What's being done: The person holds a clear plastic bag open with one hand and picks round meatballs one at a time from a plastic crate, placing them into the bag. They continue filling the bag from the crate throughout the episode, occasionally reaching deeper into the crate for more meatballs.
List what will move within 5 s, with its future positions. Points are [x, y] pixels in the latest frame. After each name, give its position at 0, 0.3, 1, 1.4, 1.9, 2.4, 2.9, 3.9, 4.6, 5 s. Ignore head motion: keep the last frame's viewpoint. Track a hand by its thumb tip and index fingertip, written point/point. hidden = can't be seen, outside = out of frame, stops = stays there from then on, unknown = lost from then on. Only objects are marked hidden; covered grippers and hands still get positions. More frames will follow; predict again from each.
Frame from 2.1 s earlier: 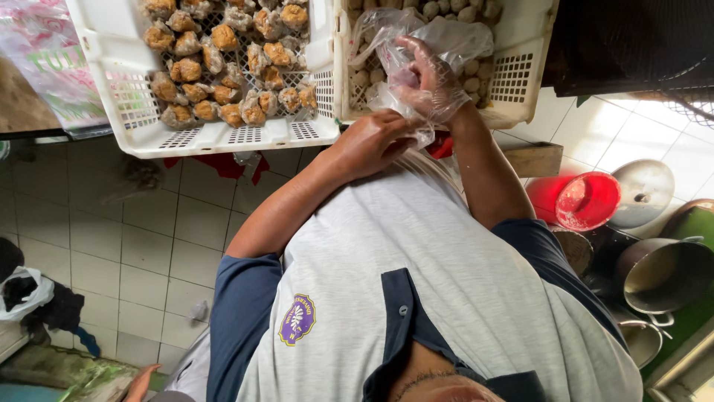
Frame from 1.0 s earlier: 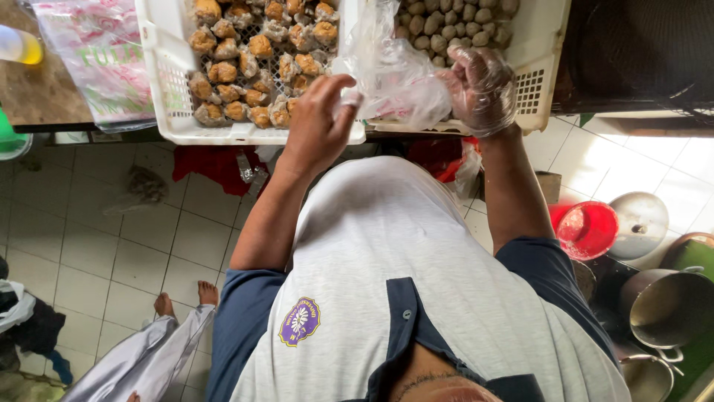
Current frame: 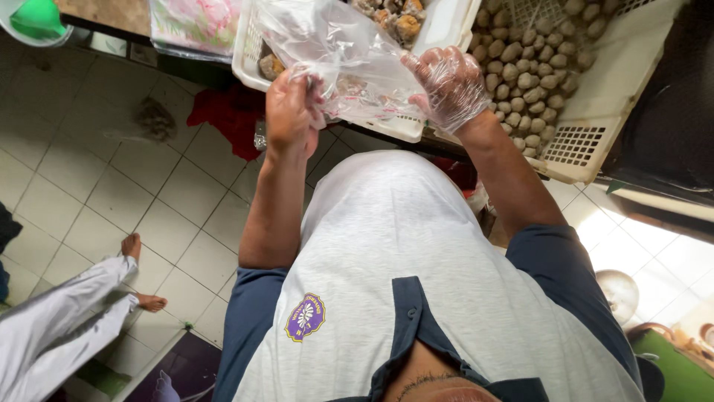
clear plastic bag with pink print: [346, 61] [350, 64] [381, 55] [382, 60] [368, 59] [367, 63] [383, 61] [384, 62] [374, 57] [381, 58]
round pale meatball: hidden hidden hidden hidden hidden [359, 67] [375, 78] stops
round pale meatball: hidden hidden hidden hidden hidden hidden hidden hidden [405, 65] [389, 57]
left hand: [302, 71]/[319, 74] [330, 63]/[345, 58] [379, 85]/[371, 50] [380, 75]/[373, 52] [372, 52]/[375, 35] [341, 34]/[349, 26] [350, 43]/[361, 30] stops
right hand: [413, 101]/[406, 54] [384, 115]/[377, 87] [520, 87]/[524, 84] [516, 57]/[512, 32] [384, 69]/[383, 83] [385, 137]/[391, 97] [495, 69]/[489, 45] [492, 25]/[495, 18] [424, 78]/[420, 58] [475, 32]/[477, 25]

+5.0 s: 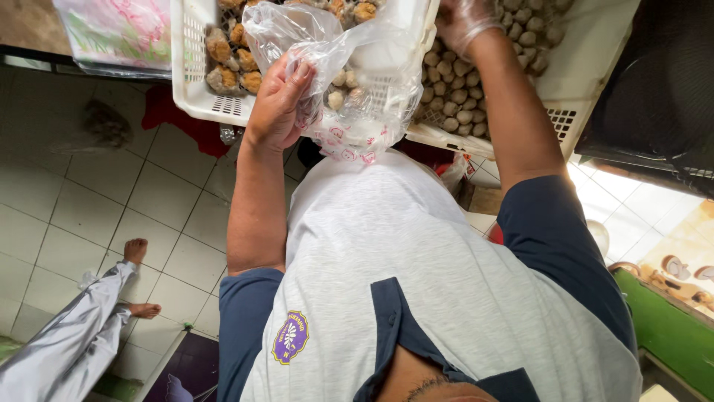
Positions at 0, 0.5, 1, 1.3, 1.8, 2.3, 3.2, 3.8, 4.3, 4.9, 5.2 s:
clear plastic bag with pink print: [344, 80] [344, 74] [340, 70] [348, 74] [342, 69] [339, 69] [337, 68] [339, 55] [325, 59] [317, 69] [323, 64]
round pale meatball: hidden hidden hidden hidden hidden hidden hidden [483, 32] [488, 92] [397, 69] [342, 55]
left hand: [307, 65]/[319, 54] [309, 59]/[323, 46] [306, 62]/[318, 51] [312, 61]/[323, 46] [312, 58]/[324, 43] [302, 57]/[314, 41] [295, 58]/[307, 42] [308, 50]/[320, 31] [321, 79]/[323, 37] [302, 60]/[312, 41] [297, 63]/[304, 49]
right hand: [440, 20]/[442, 11] [444, 59]/[446, 46] unknown

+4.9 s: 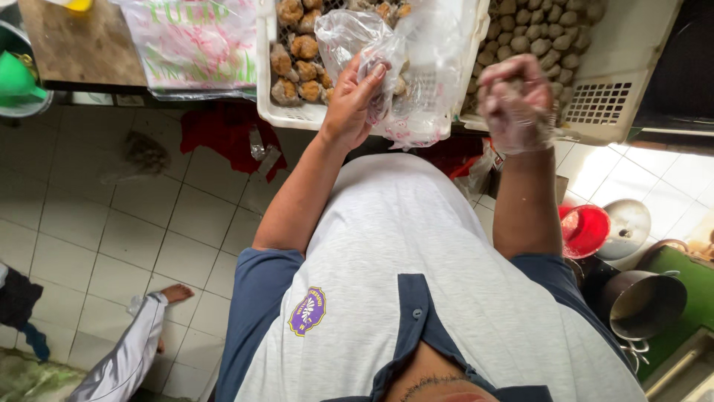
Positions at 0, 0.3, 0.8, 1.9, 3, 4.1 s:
clear plastic bag with pink print: [393, 76] [398, 71] [418, 67] [417, 68] [417, 61] [413, 63]
round pale meatball: [465, 67] [417, 60] hidden hidden hidden hidden
left hand: [379, 69]/[386, 50] [376, 72]/[380, 59] [381, 70]/[386, 66] [383, 70]/[390, 59] [377, 66]/[385, 52] [374, 64]/[380, 48]
right hand: [491, 86]/[496, 76] [437, 89]/[428, 69] [504, 3]/outside outside outside outside

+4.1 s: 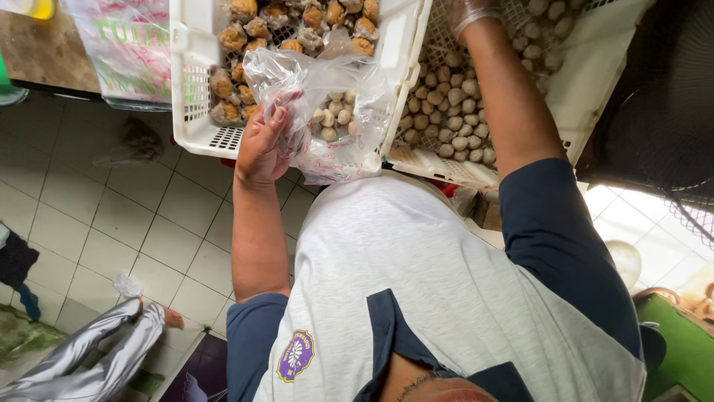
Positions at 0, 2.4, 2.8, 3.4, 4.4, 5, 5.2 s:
clear plastic bag with pink print: [326, 109] [323, 109] [324, 112] [322, 113] [315, 124] [320, 129] [320, 129]

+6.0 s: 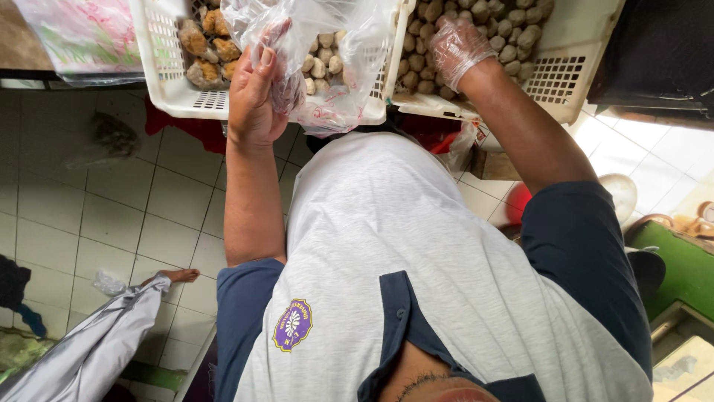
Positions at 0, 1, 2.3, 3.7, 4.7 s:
clear plastic bag with pink print: [318, 61] [320, 53] [315, 51] [308, 39] [303, 49]
left hand: [269, 50]/[283, 20] [271, 52]/[289, 23] [268, 50]/[284, 17] [274, 29]/[280, 17] [265, 58]/[262, 26]
right hand: [445, 54]/[448, 47] [478, 47]/[464, 37] [472, 55]/[467, 39] [351, 73]/[340, 62] [424, 22]/[428, 13]

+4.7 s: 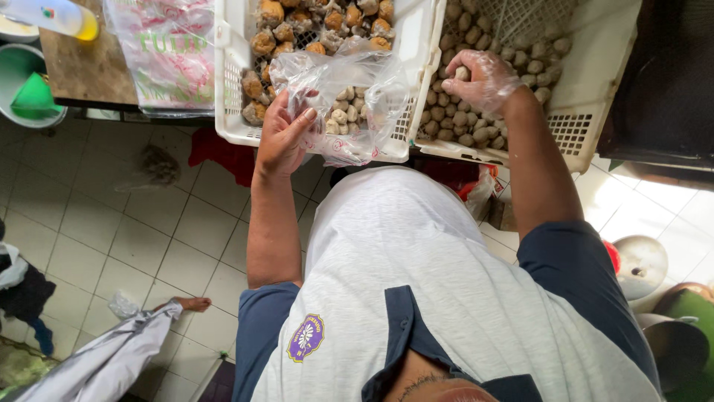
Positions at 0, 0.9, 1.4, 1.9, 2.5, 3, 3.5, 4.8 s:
left hand: [312, 111]/[312, 87] [308, 101]/[315, 87] [310, 97]/[320, 80] [306, 104]/[318, 86] [309, 93]/[322, 76] [321, 113]/[319, 81] [319, 112]/[315, 77] [323, 115]/[321, 79]
right hand: [446, 89]/[449, 83] [459, 26]/outside [430, 68]/[418, 55] outside outside [407, 41]/[399, 25] [467, 35]/[459, 5] [470, 38]/[473, 27]

